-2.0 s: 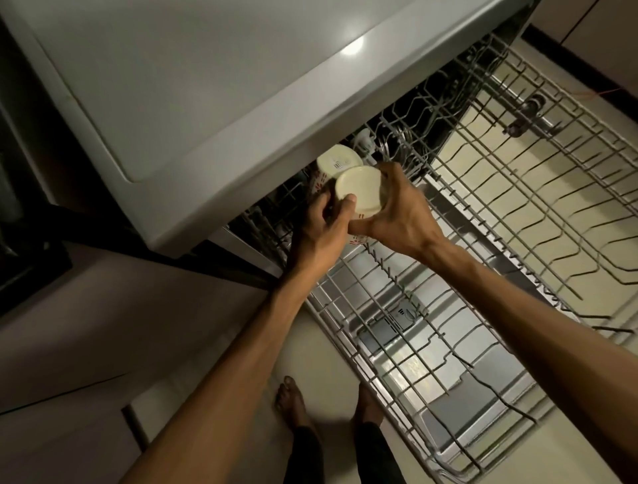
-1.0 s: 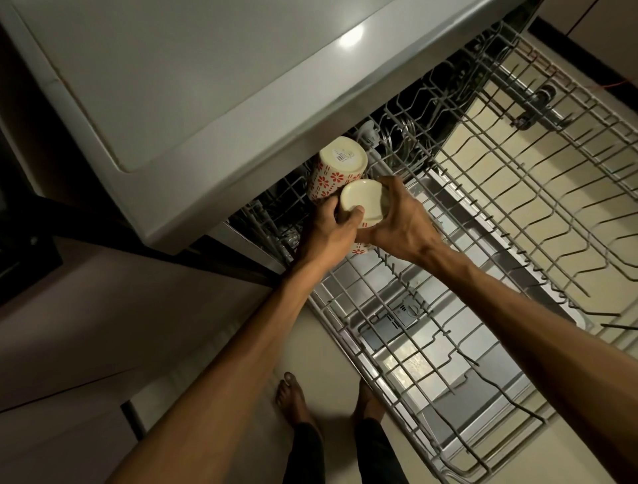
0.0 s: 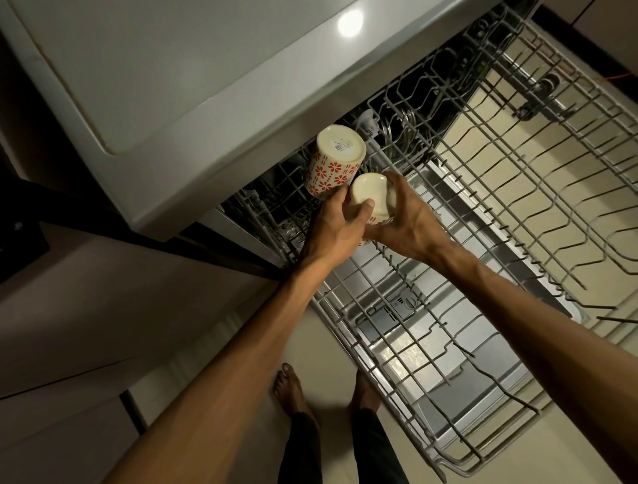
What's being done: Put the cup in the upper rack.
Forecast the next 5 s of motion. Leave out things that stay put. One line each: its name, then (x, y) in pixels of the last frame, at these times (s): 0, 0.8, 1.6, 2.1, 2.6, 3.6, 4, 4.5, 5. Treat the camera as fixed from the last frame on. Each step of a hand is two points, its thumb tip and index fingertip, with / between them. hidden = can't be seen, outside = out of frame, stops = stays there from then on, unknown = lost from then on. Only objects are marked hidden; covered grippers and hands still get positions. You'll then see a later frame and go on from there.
small white faceted cup: hidden hidden hidden hidden hidden hidden hidden outside (446, 292)
left hand: (370, 201)/(354, 182) (359, 214)/(338, 184) unknown
right hand: (357, 228)/(386, 171) (383, 226)/(415, 176) unknown

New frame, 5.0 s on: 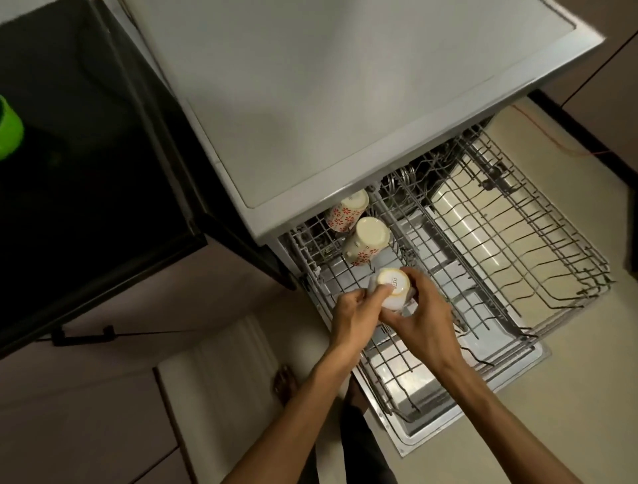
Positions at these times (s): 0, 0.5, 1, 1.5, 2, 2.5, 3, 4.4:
small white faceted cup: (391, 287) (383, 266) (381, 266) (385, 274) (383, 276) stops
left hand: (398, 286)/(392, 299) (380, 266)/(377, 277) (376, 264)/(372, 273) (387, 272)/(374, 280) (387, 276)/(375, 283) (375, 274)/(366, 266) (281, 294)/(279, 278) outside
right hand: (373, 309)/(395, 272) (370, 282)/(387, 253) (371, 283)/(384, 254) (376, 288)/(387, 261) (374, 288)/(386, 259) (383, 282)/(395, 256) (311, 257)/(314, 239) outside

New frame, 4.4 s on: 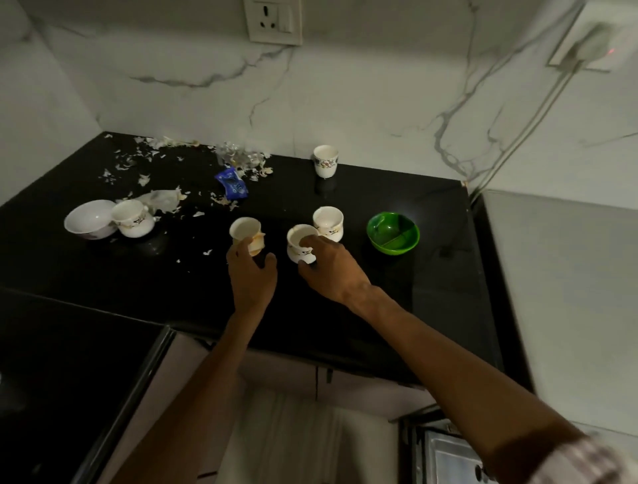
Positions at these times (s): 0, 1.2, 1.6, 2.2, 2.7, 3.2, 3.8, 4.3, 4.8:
white cup with orange pattern: (247, 236) (347, 288) (428, 377) outside outside outside outside outside outside
left hand: (271, 255)/(252, 239) (336, 280)/(342, 286) (414, 369)/(416, 361) outside outside outside outside outside outside
right hand: (303, 264)/(303, 245) (336, 311)/(354, 263) (413, 408)/(434, 348) outside outside outside outside outside outside

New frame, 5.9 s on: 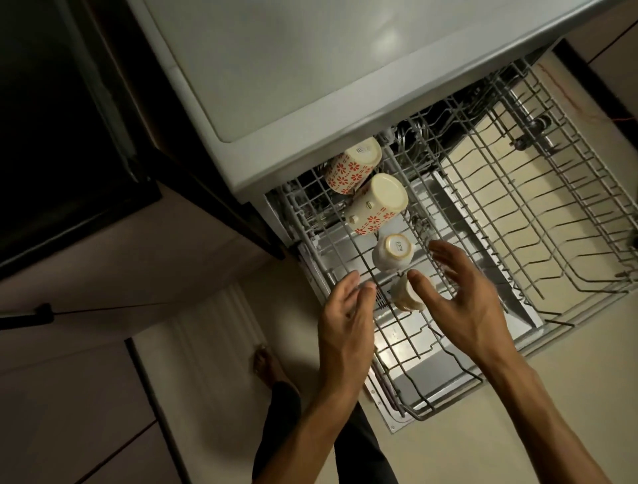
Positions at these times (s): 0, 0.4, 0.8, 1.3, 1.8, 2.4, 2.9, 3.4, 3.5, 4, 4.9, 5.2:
white cup with branch pattern: outside outside outside outside outside outside outside outside outside outside (332, 344) (445, 364)
left hand: (367, 286)/(358, 268) (267, 290)/(260, 261) (75, 319)/(82, 279) outside outside outside outside unknown
right hand: (410, 274)/(429, 238) (316, 270)/(332, 215) (87, 295)/(124, 200) outside outside outside outside unknown

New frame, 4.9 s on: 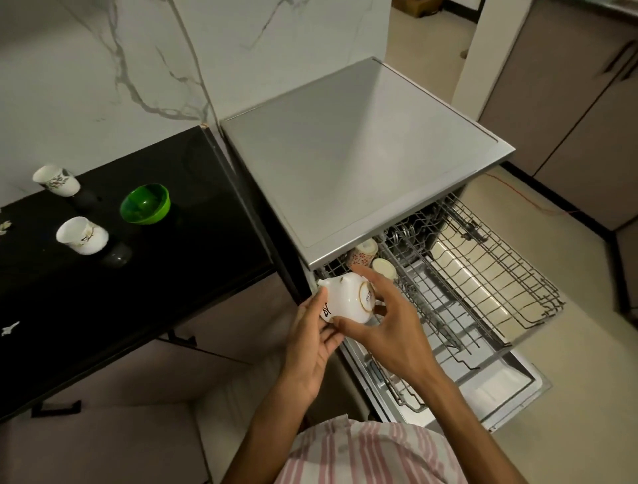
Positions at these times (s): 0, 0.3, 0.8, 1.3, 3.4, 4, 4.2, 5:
white cup with branch pattern: (348, 298) (384, 304) (409, 290) (406, 276) (379, 249) (381, 251) stops
left hand: (329, 292)/(332, 290) (386, 302)/(365, 283) (406, 283)/(395, 281) (403, 268)/(399, 272) (376, 254)/(369, 238) (377, 256)/(366, 234) (375, 254)/(365, 233) (397, 268)/(384, 246)
right hand: (336, 323)/(352, 266) (376, 327)/(388, 274) (399, 306)/(414, 268) (395, 284)/(411, 257) (377, 259)/(378, 236) (380, 258)/(384, 243) (380, 257)/(385, 243) (400, 246)/(402, 241)

